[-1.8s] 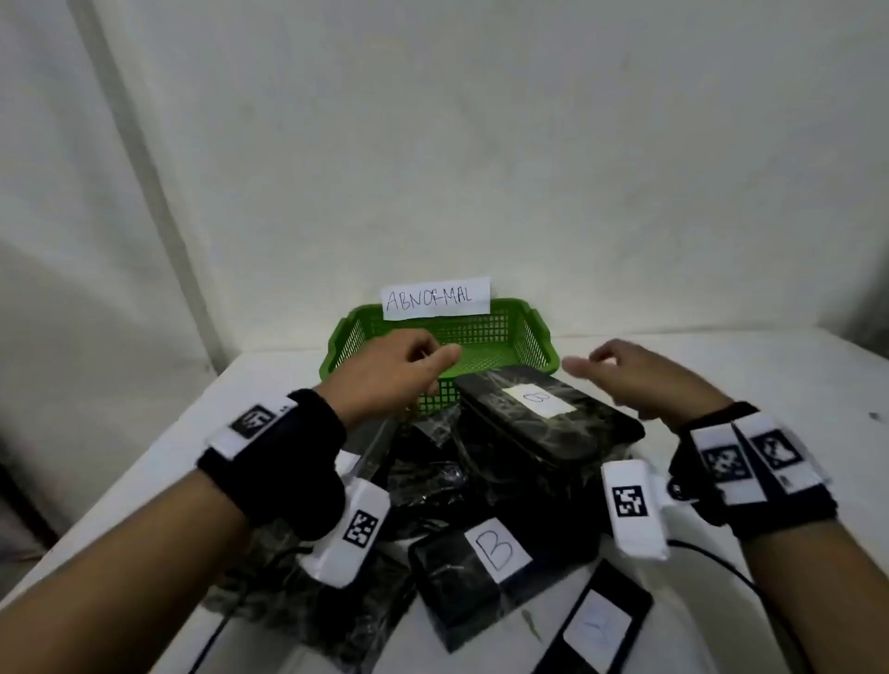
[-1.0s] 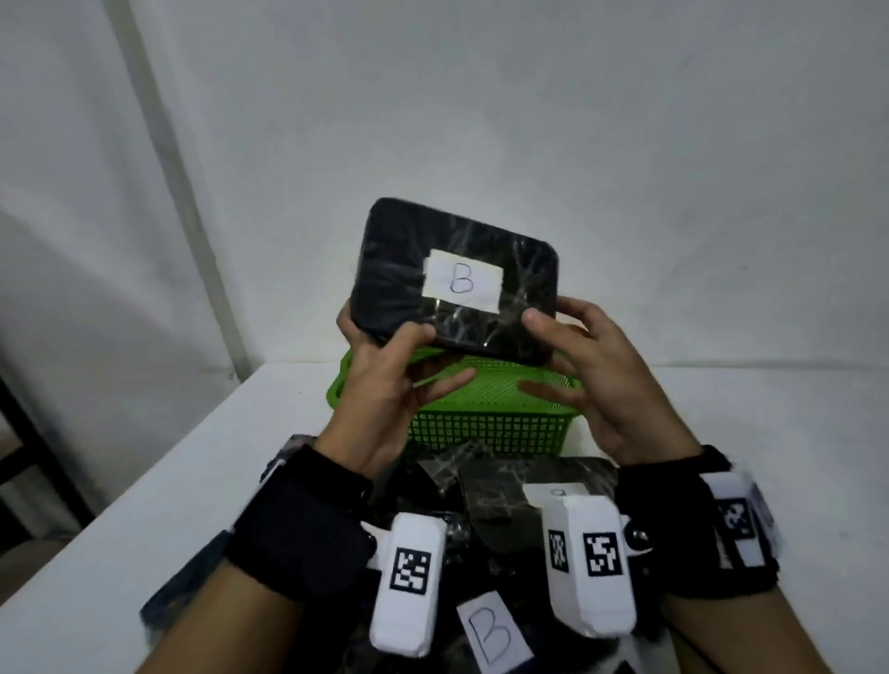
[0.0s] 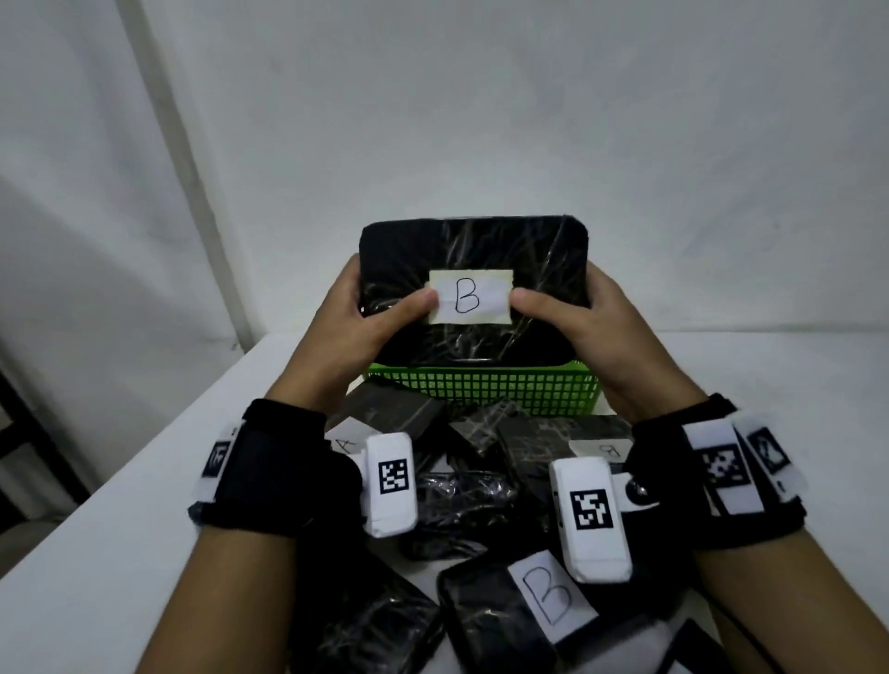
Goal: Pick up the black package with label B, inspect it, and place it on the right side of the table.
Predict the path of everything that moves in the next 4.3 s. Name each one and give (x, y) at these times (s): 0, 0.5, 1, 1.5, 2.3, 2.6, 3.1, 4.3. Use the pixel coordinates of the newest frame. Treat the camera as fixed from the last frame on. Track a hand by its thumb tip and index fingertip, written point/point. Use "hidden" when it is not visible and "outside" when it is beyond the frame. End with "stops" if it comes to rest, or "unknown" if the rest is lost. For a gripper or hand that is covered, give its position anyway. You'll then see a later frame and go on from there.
black wrapped package with black-ink B label: (474, 290) (461, 281) (473, 260) (490, 270) (484, 285) (479, 294) (490, 277) (483, 274)
left hand: (432, 292)/(412, 261) (425, 272)/(397, 251) (404, 241)/(401, 227) (443, 267)/(420, 245) (427, 286)/(403, 227) (429, 277)/(395, 232) (430, 256)/(395, 225) (436, 284)/(402, 232)
right hand: (513, 290)/(520, 265) (486, 282)/(499, 278) (503, 254)/(525, 226) (518, 258)/(541, 231) (521, 268)/(548, 226) (510, 285)/(522, 256) (501, 290)/(548, 220) (522, 273)/(536, 244)

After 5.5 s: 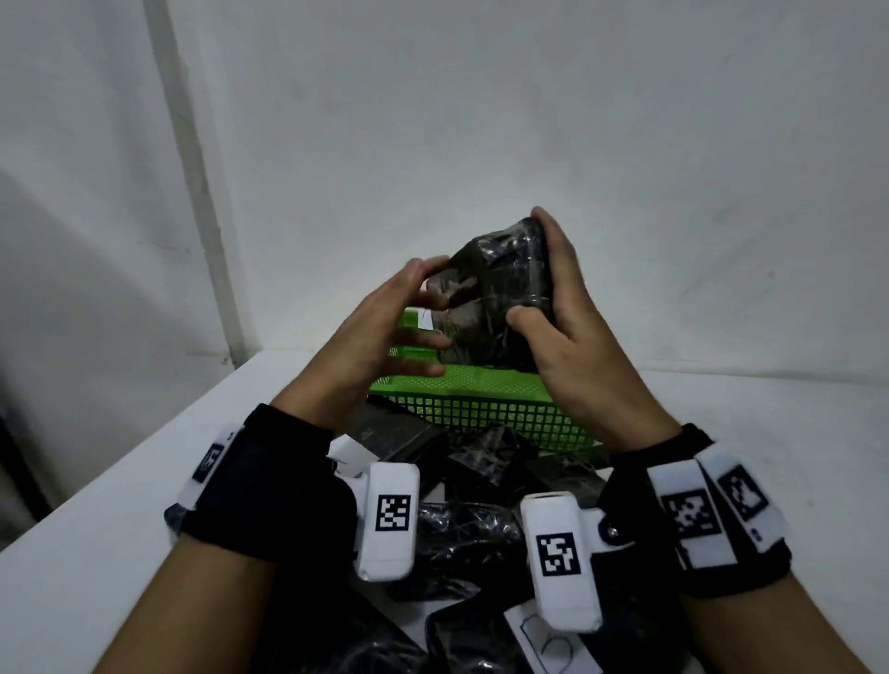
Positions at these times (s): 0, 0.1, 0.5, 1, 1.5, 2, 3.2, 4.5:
black wrapped package with black-ink B label: (492, 297) (475, 305) (458, 288) (519, 297) (512, 298) (504, 302) (506, 307) (572, 234)
left hand: (427, 256)/(460, 258) (418, 262)/(452, 278) (425, 252)/(446, 240) (486, 370)/(475, 274) (479, 381)/(478, 252) (446, 302)/(462, 272) (473, 376)/(441, 238) (488, 185)/(491, 170)
right hand: (513, 307)/(535, 207) (494, 317)/(511, 217) (458, 324)/(480, 226) (506, 313)/(514, 256) (578, 219)/(515, 220) (502, 341)/(538, 223) (532, 263)/(517, 239) (603, 278)/(643, 202)

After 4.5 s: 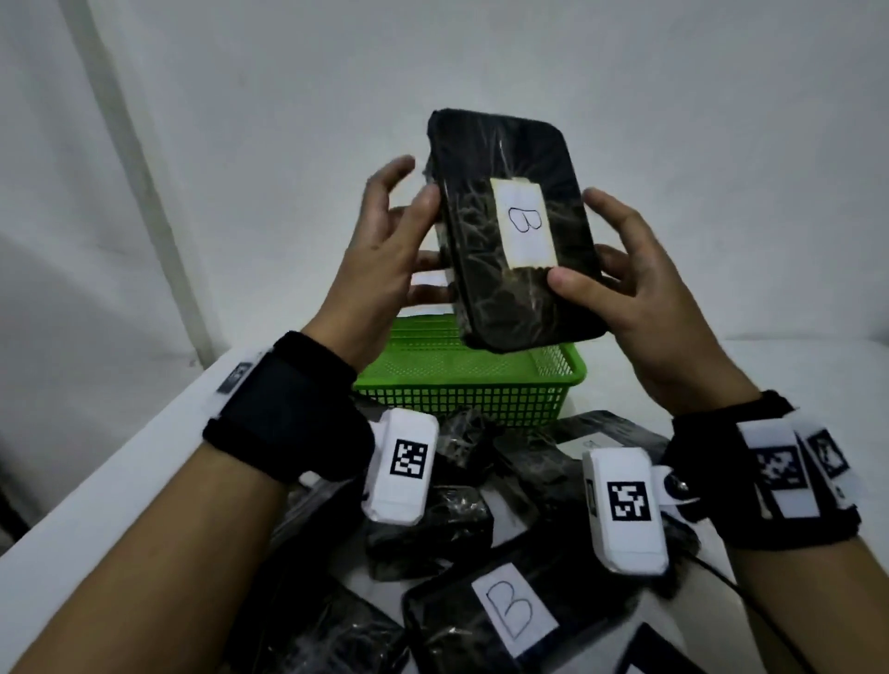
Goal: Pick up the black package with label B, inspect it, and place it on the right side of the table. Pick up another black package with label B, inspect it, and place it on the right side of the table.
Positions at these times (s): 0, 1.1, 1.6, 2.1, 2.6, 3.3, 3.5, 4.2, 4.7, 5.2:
black wrapped package with black-ink B label: (515, 231) (630, 341) (647, 354) stops
black wrapped package with green-ink B label: (581, 456) (581, 456) (581, 456) (618, 403) (461, 270) (427, 291) (438, 292) (422, 298) (427, 309) (445, 297)
left hand: (431, 187)/(435, 169) (613, 295)/(599, 313) (620, 311)/(609, 328) (600, 274)/(558, 321) (420, 275)/(384, 240) (382, 295)/(363, 260) (394, 293)/(372, 258) (363, 267)/(376, 267) (384, 305)/(372, 282) (388, 305)/(359, 260)
right hand: (546, 272)/(582, 194) (639, 349)/(642, 331) (619, 371)/(629, 394) (680, 375)/(680, 385) (493, 270)/(508, 248) (461, 299)/(471, 262) (465, 300)/(481, 265) (487, 258)/(489, 255) (458, 289)/(479, 276) (489, 301)/(530, 220)

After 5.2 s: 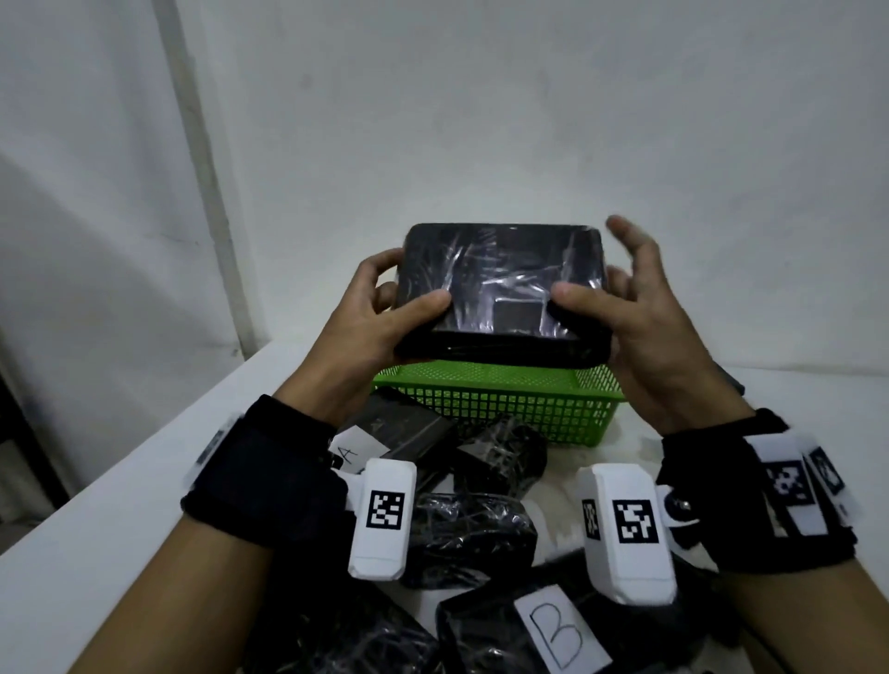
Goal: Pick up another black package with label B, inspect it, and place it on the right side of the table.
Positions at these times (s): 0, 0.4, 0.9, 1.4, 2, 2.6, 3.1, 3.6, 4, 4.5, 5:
black wrapped package with green-ink B label: (503, 293) (509, 294) (497, 285) (490, 281) (494, 298) (491, 300) (525, 317) (468, 311) (474, 308) (527, 314) (544, 307)
left hand: (444, 298)/(415, 252) (453, 309)/(429, 247) (461, 273)/(422, 265) (429, 288)/(396, 250) (441, 296)/(408, 234) (448, 290)/(428, 285) (480, 324)/(478, 326) (438, 242)/(514, 296) (441, 255)/(469, 289) (509, 388)/(498, 283) (502, 402)/(506, 258)
right hand: (552, 299)/(597, 220) (545, 305)/(579, 254) (537, 280)/(576, 267) (533, 285)/(560, 225) (536, 295)/(565, 245) (551, 284)/(569, 255) (609, 223)/(642, 225) (462, 350)/(483, 244) (482, 339)/(482, 259) (509, 334)/(524, 260) (604, 235)/(548, 228)

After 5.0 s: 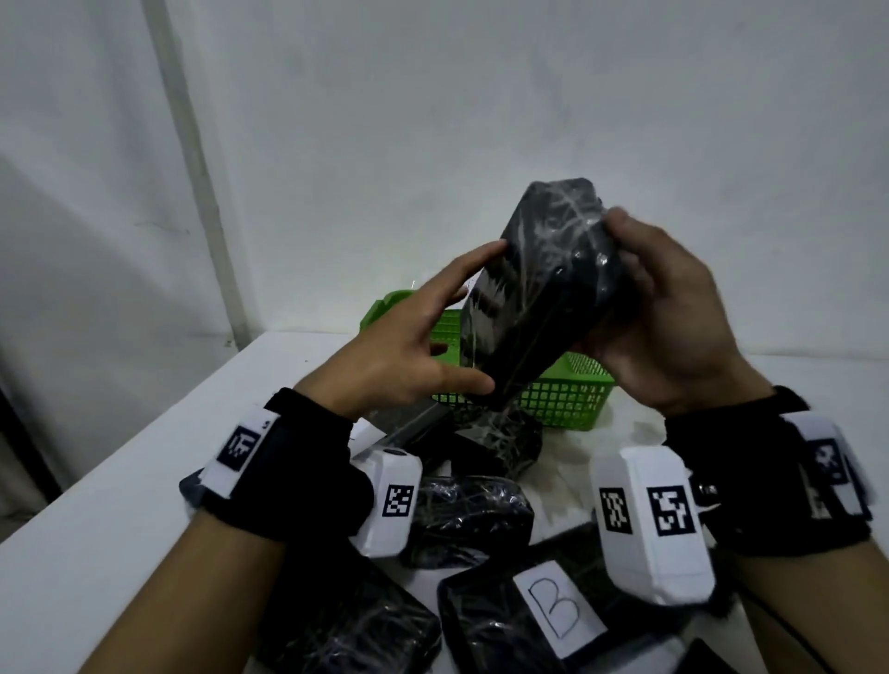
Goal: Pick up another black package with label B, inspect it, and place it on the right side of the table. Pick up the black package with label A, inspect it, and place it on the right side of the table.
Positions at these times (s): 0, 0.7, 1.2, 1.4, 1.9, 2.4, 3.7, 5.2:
black wrapped package with green-ink B label: (542, 289) (519, 291) (461, 303) (446, 294) (503, 244) (848, 268) (774, 360) (774, 360)
long black wrapped package with A label: (403, 428) (403, 428) (403, 428) (403, 428) (403, 428) (403, 428) (403, 428) (381, 349)
left hand: (500, 384)/(504, 242) (497, 363)/(493, 248) (435, 259)/(408, 246) (441, 287)/(395, 228) (465, 221)/(438, 193) (765, 272)/(728, 273) (699, 313)/(705, 335) (243, 325)/(245, 306)
right hand: (600, 217)/(545, 212) (545, 287)/(546, 220) (526, 358)/(476, 258) (485, 386)/(459, 258) (528, 317)/(525, 223) (817, 325)/(817, 266) (703, 353)/(686, 342) (454, 329)/(486, 289)

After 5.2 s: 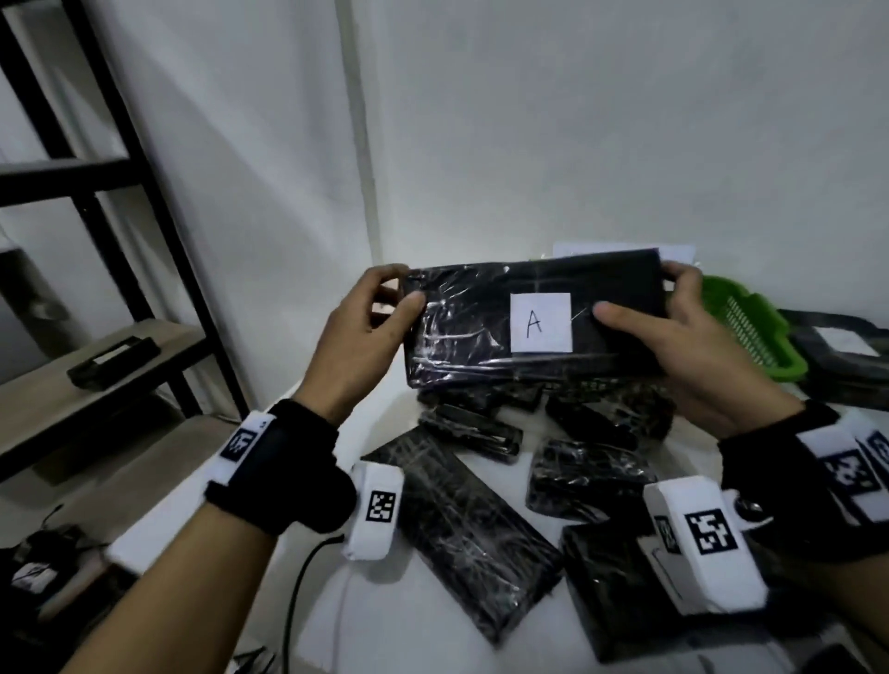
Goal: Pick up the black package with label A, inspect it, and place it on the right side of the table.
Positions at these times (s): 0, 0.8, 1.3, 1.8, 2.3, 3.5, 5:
long black wrapped package with A label: (533, 320) (698, 243) (694, 248) (675, 247) (691, 246) (697, 249) (704, 198)
left hand: (424, 291)/(419, 273) (618, 235)/(580, 163) (622, 238)/(573, 181) (605, 224)/(551, 211) (600, 217)/(577, 222) (593, 215)/(562, 216) (560, 204)/(614, 214)
right hand: (600, 306)/(636, 268) (773, 252)/(803, 213) (746, 266)/(801, 224) (771, 229)/(804, 200) (806, 212)/(841, 218) (778, 235)/(857, 161) (849, 194)/(852, 185)

